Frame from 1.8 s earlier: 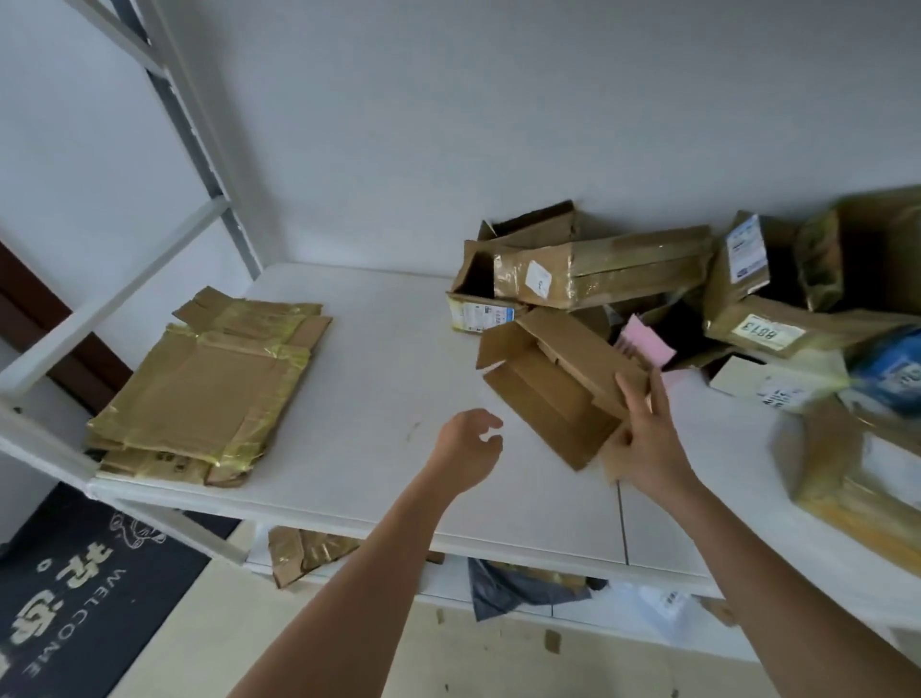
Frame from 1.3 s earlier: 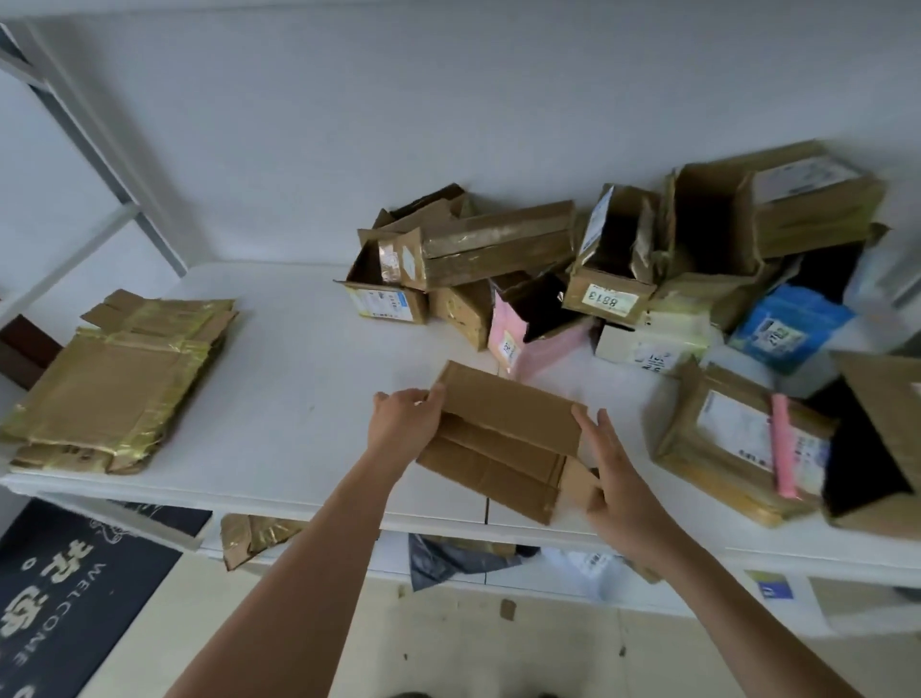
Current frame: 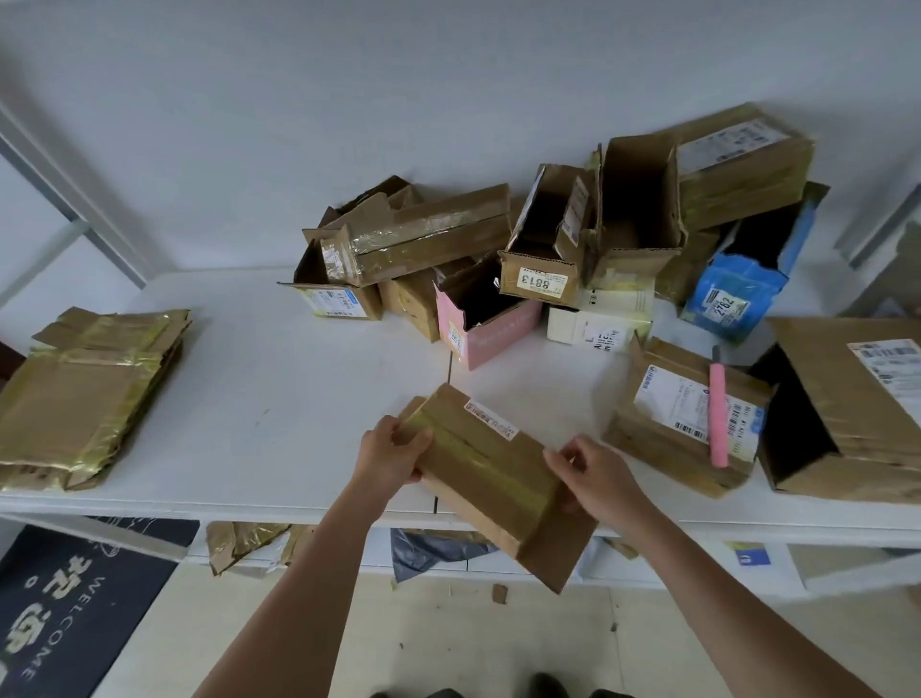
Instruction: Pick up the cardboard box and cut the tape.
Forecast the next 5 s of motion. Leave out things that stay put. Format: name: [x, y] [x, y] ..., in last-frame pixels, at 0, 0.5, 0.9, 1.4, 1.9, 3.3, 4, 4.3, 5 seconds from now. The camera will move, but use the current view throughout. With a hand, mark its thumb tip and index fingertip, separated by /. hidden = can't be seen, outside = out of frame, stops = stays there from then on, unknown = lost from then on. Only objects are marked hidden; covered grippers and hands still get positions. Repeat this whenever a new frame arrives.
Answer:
pink utility knife: [718, 412] [718, 412] [704, 397] [549, 422] [503, 383] [494, 412] [565, 475] [593, 517] [692, 496]
left hand: [429, 430]/[412, 432] [450, 436]/[417, 411] [451, 436]/[419, 412] [452, 436]/[416, 410] [451, 434]/[417, 407] [448, 431]/[417, 408] [445, 434]/[417, 412] [431, 440]/[417, 417] [437, 431]/[410, 418]
right hand: [542, 444]/[556, 460] [606, 423]/[607, 431] [705, 416]/[697, 371] [558, 418]/[518, 395] [486, 362]/[463, 381] [462, 399]/[473, 404] [518, 469]/[542, 483] [545, 497]/[561, 509] [642, 475]/[649, 483]

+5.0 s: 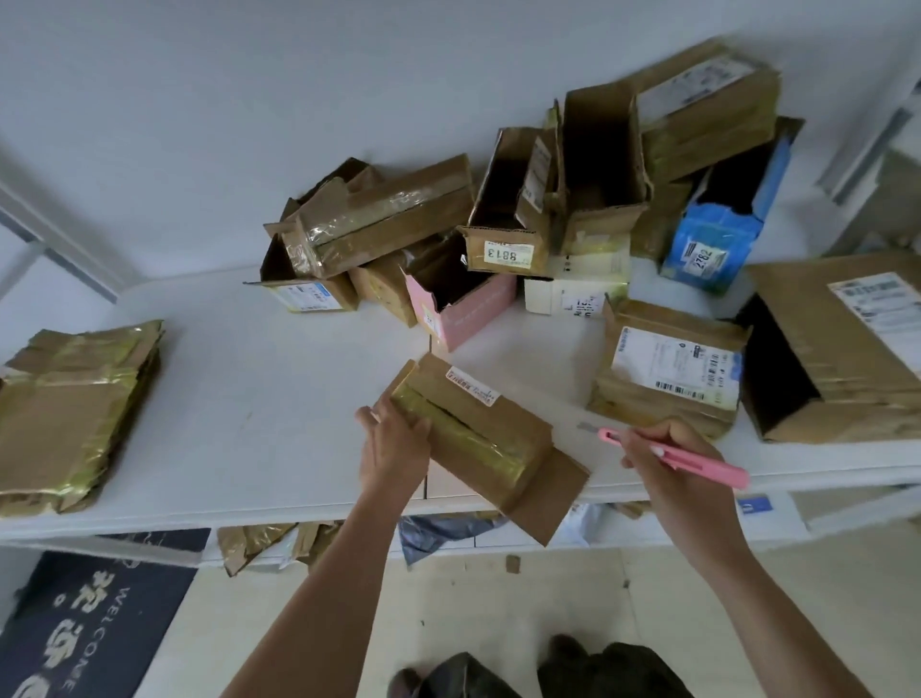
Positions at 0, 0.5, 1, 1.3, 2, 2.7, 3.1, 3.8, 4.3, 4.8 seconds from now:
small brown cardboard box with yellow tape: [475, 439] [478, 425] [476, 426] [478, 426] [475, 426] [479, 429] [456, 449] [456, 458] [445, 444] [447, 444]
pink utility knife: [672, 458] [639, 432] [614, 440] [616, 462] [635, 448] [591, 420] [579, 461] [616, 450] [596, 448] [583, 451]
left hand: [418, 417]/[391, 407] [453, 414]/[442, 371] [493, 450]/[440, 375] [493, 448]/[441, 375] [497, 451]/[443, 375] [456, 437]/[383, 406] [497, 427]/[381, 403] [469, 505]/[451, 396] [470, 473]/[470, 406] [469, 474]/[470, 407]
right hand: [621, 442]/[629, 449] [603, 407]/[595, 410] [581, 412]/[576, 414] [580, 428]/[576, 437] [594, 422]/[592, 435] [566, 391]/[571, 403] [550, 432]/[553, 438] [578, 423]/[577, 423] [558, 426]/[549, 422] [542, 427]/[535, 426]

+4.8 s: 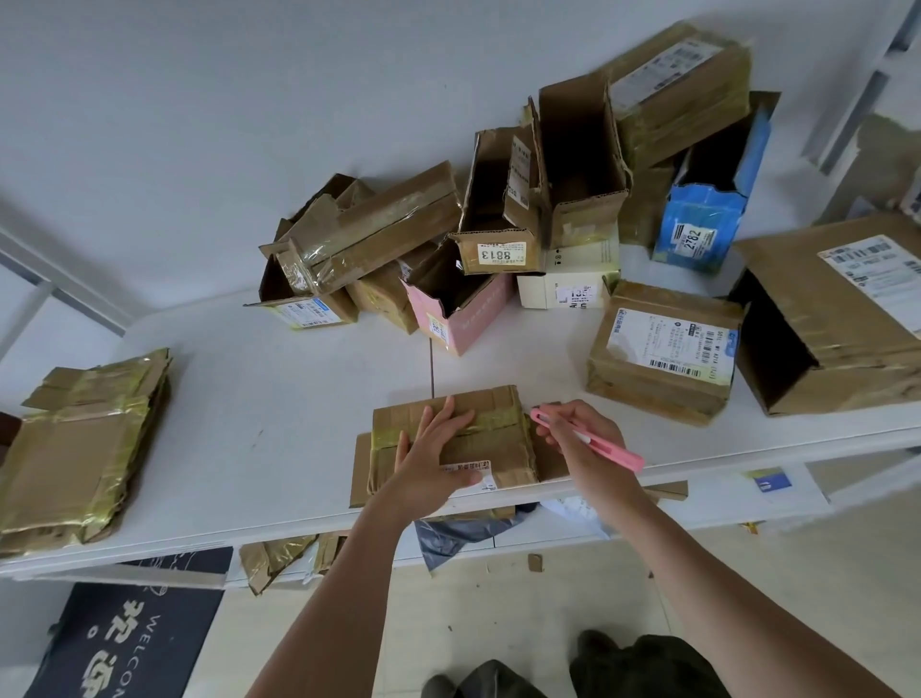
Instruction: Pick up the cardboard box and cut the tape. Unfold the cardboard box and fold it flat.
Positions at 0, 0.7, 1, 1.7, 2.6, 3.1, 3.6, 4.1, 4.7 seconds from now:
small brown cardboard box with yellow tape: [453, 445] [453, 444] [454, 446] [455, 444] [452, 464] [465, 453] [434, 408] [420, 476] [434, 460]
pink utility knife: [587, 439] [586, 437] [623, 469] [669, 349] stops
left hand: [478, 472]/[473, 406] [479, 472]/[473, 407] [478, 469]/[474, 405] [491, 449]/[474, 406] [432, 482]/[423, 473] [429, 484]/[413, 475] [409, 450]/[402, 442] [385, 458]/[323, 422] [400, 459]/[358, 440]
right hand: [545, 419]/[537, 419] [545, 418]/[539, 419] [569, 454]/[565, 461] [557, 369]/[537, 342] [457, 457]/[483, 436] [518, 418]/[544, 446] [496, 393]/[523, 422] [467, 409]/[468, 424] [454, 457]/[505, 379]

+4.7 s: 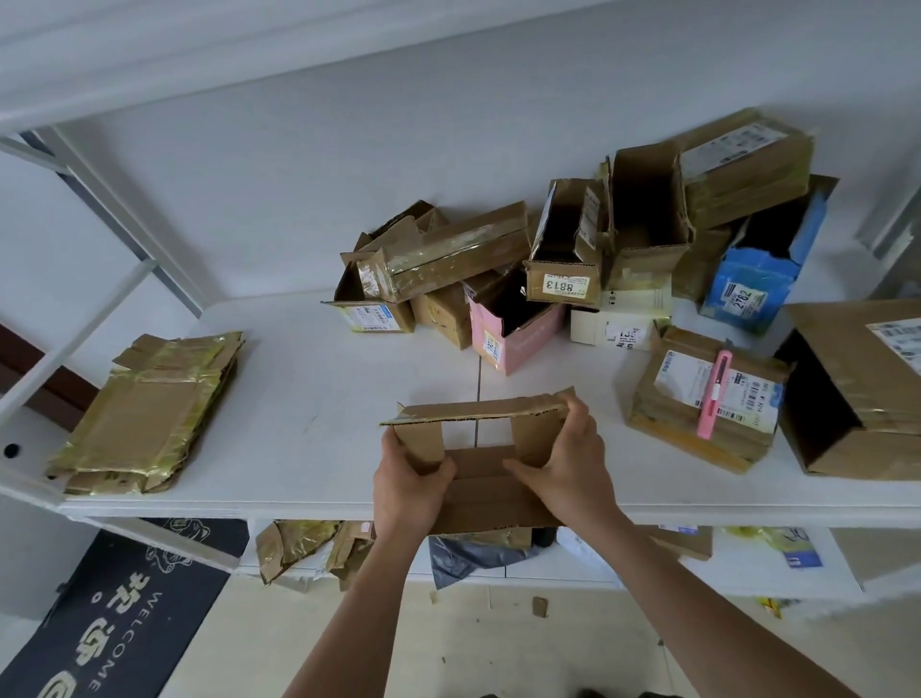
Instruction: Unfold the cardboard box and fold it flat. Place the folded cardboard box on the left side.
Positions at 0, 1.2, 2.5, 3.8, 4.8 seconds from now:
small brown cardboard box with yellow tape: [482, 461] [492, 471] [262, 423] [159, 405] [142, 398]
long taped brown cardboard box: [446, 252] [446, 252] [446, 252] [446, 252] [476, 261]
left hand: [451, 455]/[415, 432] [439, 490]/[420, 454] [237, 481]/[237, 476] [134, 458]/[124, 441] [318, 351]/[303, 329]
right hand: [501, 460]/[556, 397] [500, 481]/[509, 458] [282, 442]/[280, 427] [183, 409]/[185, 394] [435, 310]/[390, 255]

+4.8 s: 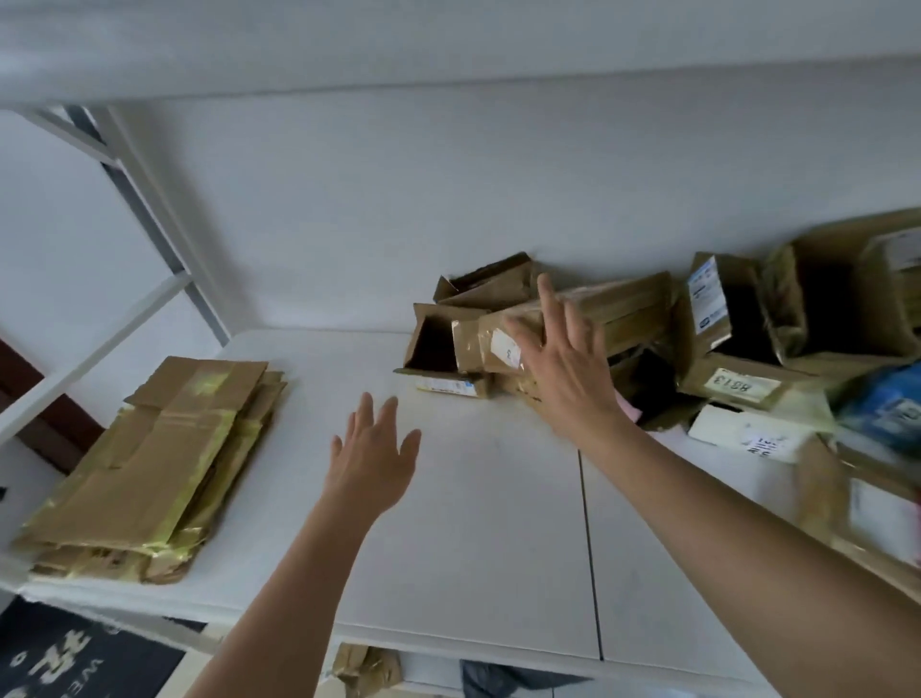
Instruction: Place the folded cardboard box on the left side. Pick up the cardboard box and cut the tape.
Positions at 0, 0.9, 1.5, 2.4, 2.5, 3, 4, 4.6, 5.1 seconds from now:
pink utility knife: outside outside [871, 535] [733, 497] [725, 498] [696, 512] outside outside outside
long taped brown cardboard box: [568, 325] [533, 563] [610, 578] [636, 582] [641, 587] [634, 583] [632, 585] [618, 576] [578, 544]
left hand: [414, 426]/[389, 392] [584, 530]/[527, 502] [687, 578]/[618, 543] [690, 572]/[617, 544] [691, 573]/[615, 543] [688, 582]/[607, 555] [693, 588]/[686, 487] [770, 597]/[690, 522] [713, 563]/[673, 511]
right hand: [561, 390]/[516, 317] [724, 583]/[695, 533] outside/[898, 508] [675, 476]/[682, 488] [673, 477]/[678, 490] [650, 488]/[656, 489] outside outside outside

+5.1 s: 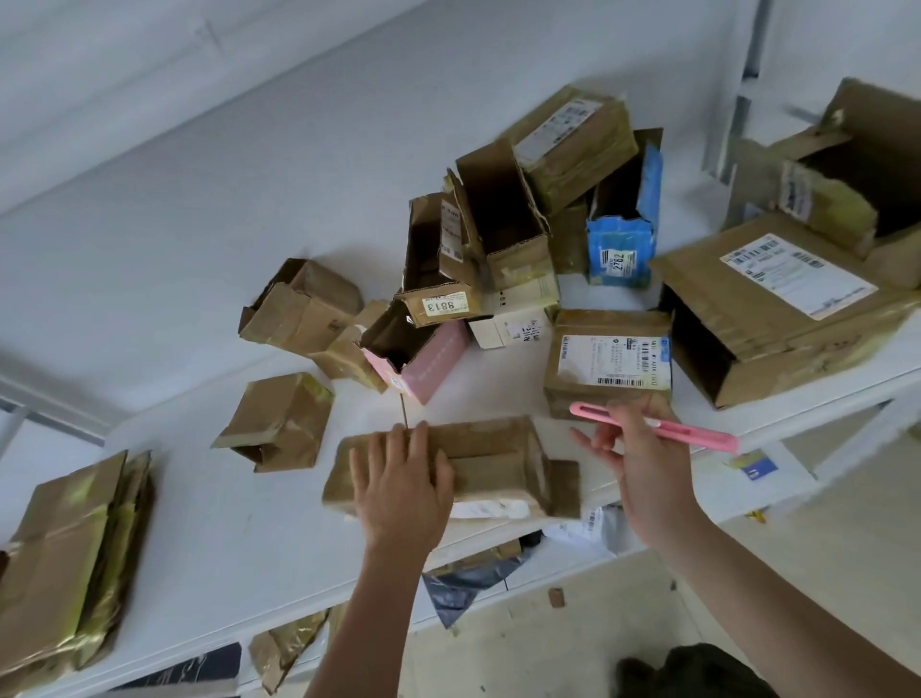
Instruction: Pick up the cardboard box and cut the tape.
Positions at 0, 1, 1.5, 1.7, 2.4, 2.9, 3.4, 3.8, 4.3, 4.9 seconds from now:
pink utility knife: [653, 426] [570, 447] [590, 470] [571, 449] [599, 440] [565, 456] [505, 471] [529, 442] [561, 427] [553, 454]
long taped brown cardboard box: [443, 469] [419, 475] [418, 475] [417, 474] [389, 491] [396, 527] [392, 513] [398, 499] stops
left hand: [436, 454]/[421, 427] [464, 472]/[404, 417] [464, 472]/[407, 416] [463, 470]/[407, 416] [436, 444]/[368, 450] [364, 473]/[318, 482] [340, 486]/[290, 493] [359, 481]/[320, 472] [409, 467]/[380, 460] [447, 490]/[408, 429]
right hand: [601, 409]/[611, 417] [529, 428]/[533, 442] [533, 452]/[535, 464] [526, 430]/[528, 440] [551, 419]/[550, 427] [520, 441]/[521, 448] [469, 448]/[475, 454] [490, 417]/[494, 419] [521, 412]/[520, 416] [509, 436]/[514, 450]

